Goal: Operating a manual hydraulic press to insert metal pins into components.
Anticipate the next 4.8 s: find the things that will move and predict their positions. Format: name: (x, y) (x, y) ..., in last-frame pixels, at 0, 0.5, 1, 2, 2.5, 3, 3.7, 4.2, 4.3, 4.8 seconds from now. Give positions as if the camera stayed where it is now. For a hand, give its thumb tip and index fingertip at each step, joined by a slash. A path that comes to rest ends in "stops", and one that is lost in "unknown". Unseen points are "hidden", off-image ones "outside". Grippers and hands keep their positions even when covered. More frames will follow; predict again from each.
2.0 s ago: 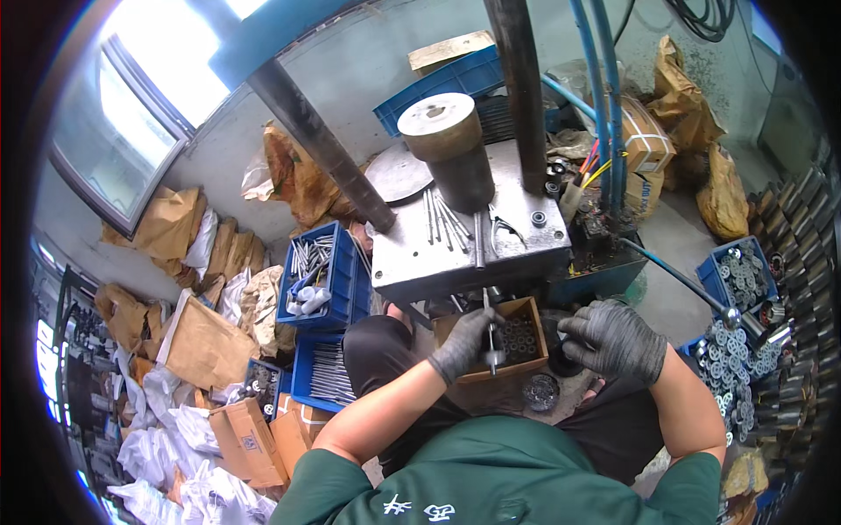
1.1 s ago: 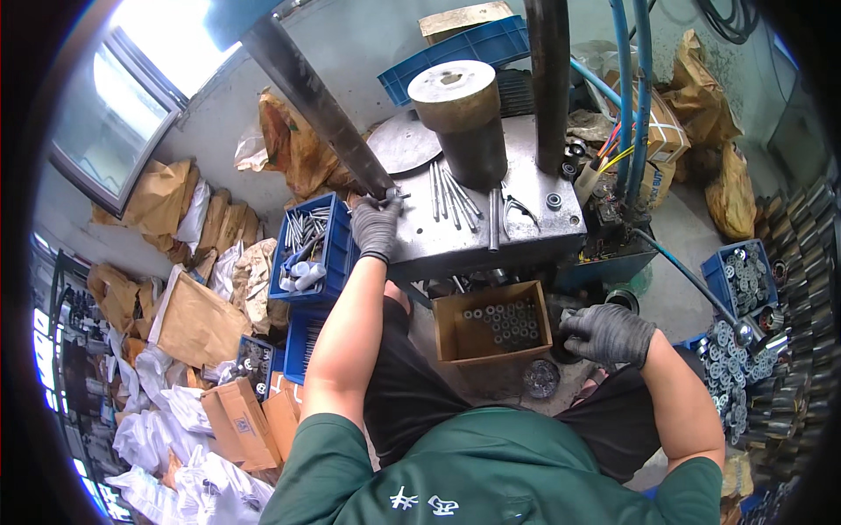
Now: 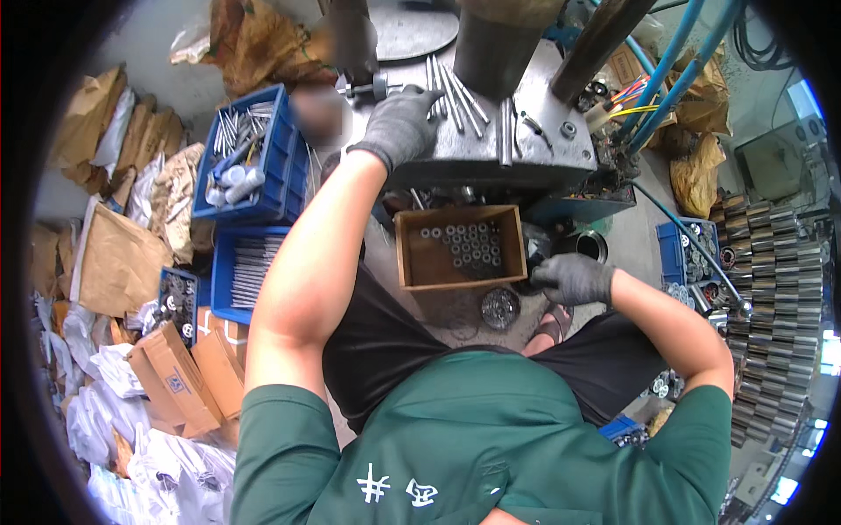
steel shaft pin: (430, 79) (427, 93) (424, 106) (422, 107) (423, 105) (420, 105) (429, 98) (446, 93) (449, 98) (536, 191)
left hand: (440, 117)/(438, 94) (447, 139)/(446, 129) (436, 160)/(433, 150) (423, 144)/(424, 129) (424, 141)/(423, 127) (421, 144)/(425, 120) (425, 139)/(430, 108) (435, 125)/(448, 109) (445, 133)/(458, 119) (535, 221)/(537, 201)
right hand: (547, 292)/(539, 285) (466, 268)/(463, 262) (471, 280)/(471, 279) (450, 275)/(454, 271) (447, 278)/(448, 275) (463, 276)/(459, 273) (467, 277)/(462, 270) (583, 154)/(583, 147) (569, 152)/(568, 144) (569, 124)/(568, 118)

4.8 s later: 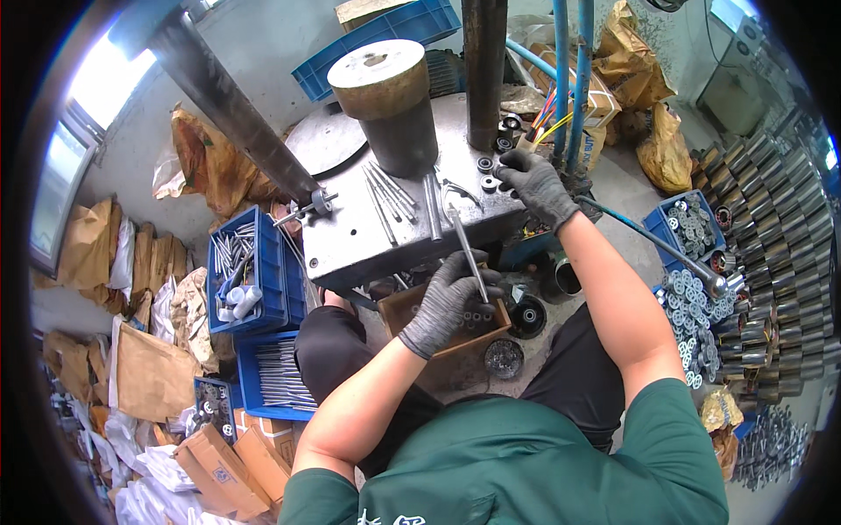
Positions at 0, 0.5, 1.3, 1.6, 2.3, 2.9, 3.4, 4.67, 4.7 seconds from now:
steel shaft pin: (468, 253) (508, 261) (505, 257) (512, 262) (461, 324) (433, 322) (411, 320) hidden hidden
small metal washer: (501, 168) (511, 213) (504, 244) (514, 247) hidden hidden hidden hidden hidden
left hand: (481, 279)/(483, 257) (512, 297)/(514, 275) (510, 282)/(511, 260) (497, 290)/(498, 276) (460, 340)/(465, 322) (425, 346)/(421, 330) (421, 331)/(414, 319) (439, 338)/(431, 328) (438, 340)/(429, 330)
right hand: (495, 171)/(495, 164) (520, 227)/(504, 209) (512, 235)/(494, 237) (523, 239)/(511, 232) (697, 383)/(697, 376) (703, 352)/(707, 351) (703, 346)/(711, 346) (703, 351)/(713, 358) (702, 350)/(712, 357)

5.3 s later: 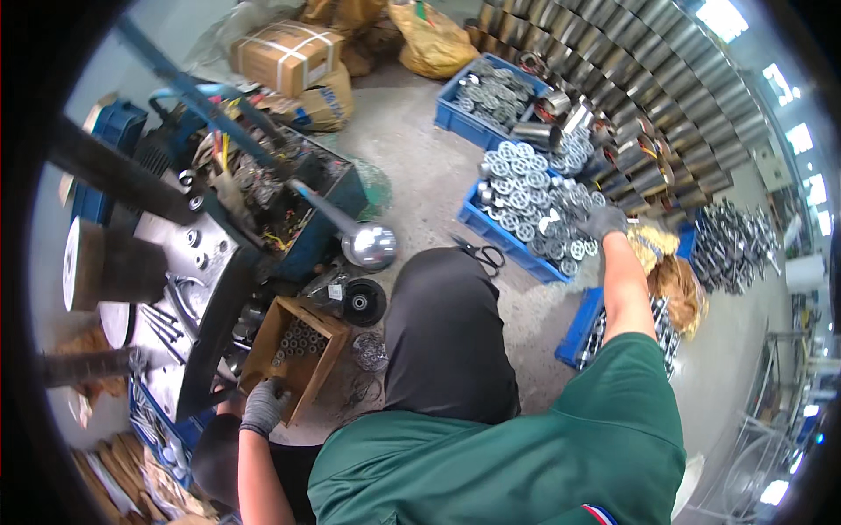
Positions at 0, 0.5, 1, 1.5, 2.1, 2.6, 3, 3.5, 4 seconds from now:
left hand: (288, 395)/(282, 384) (284, 389)/(280, 377) (286, 390)/(281, 378) (288, 386)/(283, 376) (304, 369)/(299, 359) (300, 375)/(294, 367) (311, 363)/(308, 351) (301, 375)/(298, 362) (301, 375)/(300, 360)
right hand: (577, 224)/(593, 217) (582, 222)/(598, 218) (583, 243)/(599, 241) (571, 248)/(580, 236) (578, 238)/(581, 235) (583, 266)/(596, 261) (567, 247)/(575, 241) (577, 249)/(579, 246) (581, 236)/(582, 231)

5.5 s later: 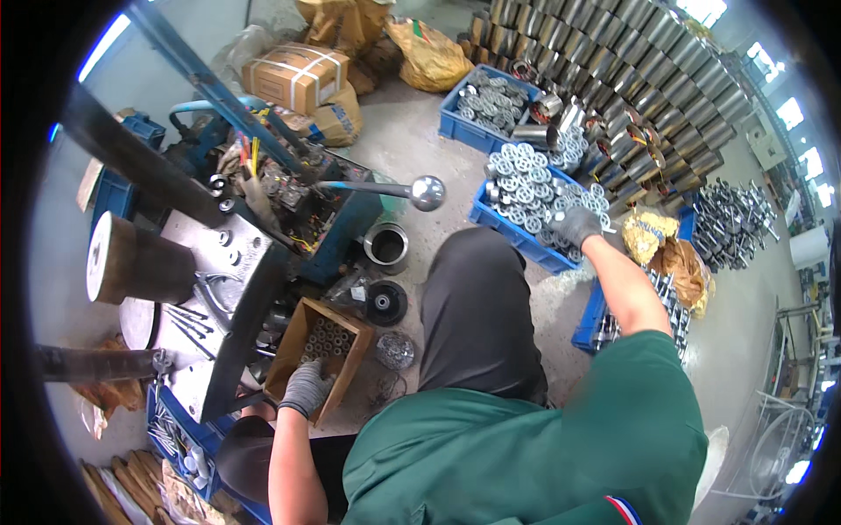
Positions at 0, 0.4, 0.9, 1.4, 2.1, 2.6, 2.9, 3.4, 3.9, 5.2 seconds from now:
steel shaft pin: hidden hidden (289, 318) (276, 314) (270, 304) (259, 321) (161, 343) (76, 242) (88, 217) (82, 219)
small metal washer: hidden hidden (287, 316) (282, 318) (265, 302) (250, 316) (156, 341) (70, 243) (77, 207) (76, 213)
round slotted metal rotor: (557, 218) (396, 222) (217, 332) (96, 259) (100, 234) (98, 245) stops
steel sleeve tube: (213, 304) (213, 304) (213, 304) (213, 304) (220, 294) (199, 295) (123, 344) hidden hidden hidden
blue press lever with ball knob: (371, 188) (371, 188) (371, 188) (371, 188) (371, 188) (371, 188) (374, 176) (313, 133) (324, 138) (386, 206)
left hand: (331, 376)/(323, 367) (346, 354)/(341, 336) (310, 328)/(302, 306) (309, 328)/(308, 324) (285, 312)/(289, 305) (271, 326)/(263, 314) (157, 334)/(126, 328) (67, 236)/(60, 242) (81, 202)/(75, 202) (81, 213)/(73, 211)
right hand: (551, 225)/(565, 221) (397, 221)/(391, 212) (235, 345)/(220, 302) (111, 264)/(104, 224) (104, 235)/(102, 197) (298, 186)/(284, 173) (407, 203)/(384, 194) (207, 76)/(244, 37) (266, 71)/(277, 65) (435, 280)/(455, 271)

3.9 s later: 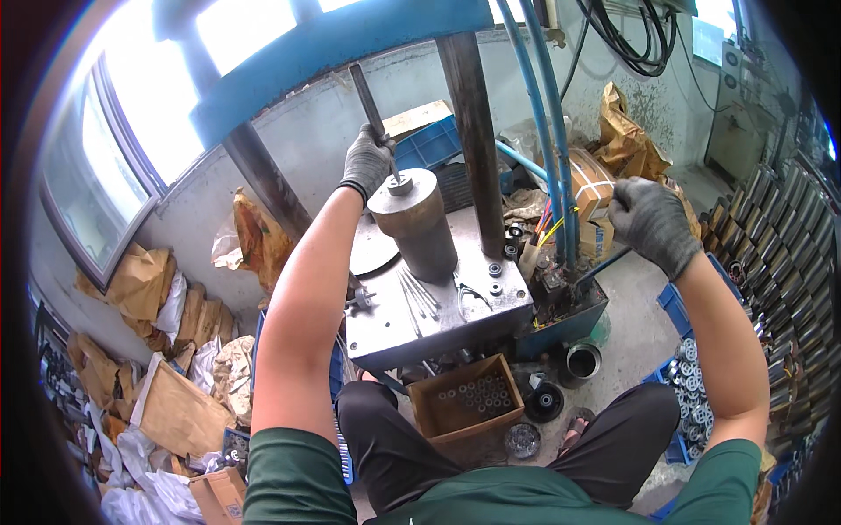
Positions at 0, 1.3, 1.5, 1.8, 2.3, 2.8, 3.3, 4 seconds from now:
steel sleeve tube: (368, 101) (368, 102) (368, 105) (373, 108) (375, 118) (377, 122) (373, 124) (378, 132)
blue press lever with ball knob: (607, 261) (615, 332) (614, 330) (616, 328) (618, 248) (616, 332) (615, 321) (614, 320)
left hand: (392, 142)/(385, 136) (392, 150)/(381, 140) (390, 152)/(379, 143) (395, 156)/(382, 149) (397, 156)/(399, 155) (398, 157)/(395, 156) stops
right hand: (616, 201)/(620, 200) (628, 395)/(641, 396) (628, 392)/(642, 393) (632, 385)/(644, 386) (616, 163)/(609, 132) (633, 403)/(636, 398) (642, 373)/(635, 360) (640, 374)/(633, 360)

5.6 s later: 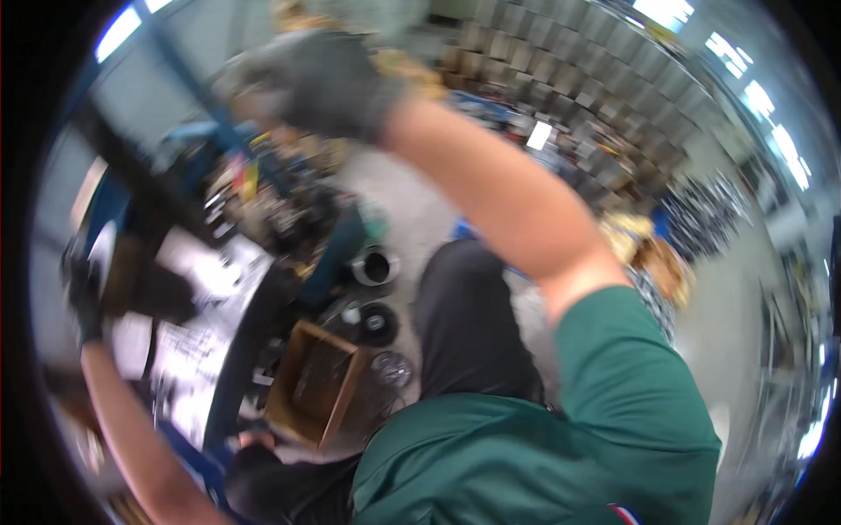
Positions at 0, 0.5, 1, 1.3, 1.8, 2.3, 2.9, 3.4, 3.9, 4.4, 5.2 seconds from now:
steel shaft pin: hidden (77, 255) (242, 346) (268, 361) (294, 381) (162, 381) (154, 376) (148, 387) stops
steel shaft pin: (202, 350) (202, 350) (202, 350) (202, 350) (202, 350) (202, 350) (202, 350) (200, 349) (190, 369) (257, 321) (281, 307)
small metal washer: hidden hidden (229, 337) (252, 351) (288, 378) (158, 385) (151, 386) (147, 393) stops
small metal washer: (236, 273) (236, 273) (236, 273) (236, 273) (236, 273) (236, 273) (236, 273) (253, 266) (277, 272) (246, 274) (246, 278)
round slotted metal rotor: hidden (87, 266) (261, 353) (283, 364) (319, 394) (166, 371) (156, 363) (150, 373) stops
steel sleeve tube: hidden hidden (170, 298) (222, 324) (224, 318) stops
blue press lever with ball knob: hidden hidden hidden (349, 195) (397, 182) stops
left hand: (77, 253)/(81, 238) (78, 249)/(80, 235) (209, 324)/(222, 322) (247, 336)/(261, 336) (280, 359)/(296, 362) (149, 391)/(154, 388) (149, 391)/(154, 383) (228, 365)/(215, 354) (190, 371)/(196, 362) (277, 340)/(277, 320) (300, 327)/(294, 309)
right hand: (264, 103)/(258, 89) (215, 66)/(238, 45) (281, 79)/(274, 72) (328, 183)/(325, 161) (360, 322)/(346, 311) (341, 343)/(309, 299) (277, 274)/(270, 264) (271, 269)/(263, 261) (291, 259)/(285, 257) (266, 254)/(258, 247) (254, 260)/(253, 266)

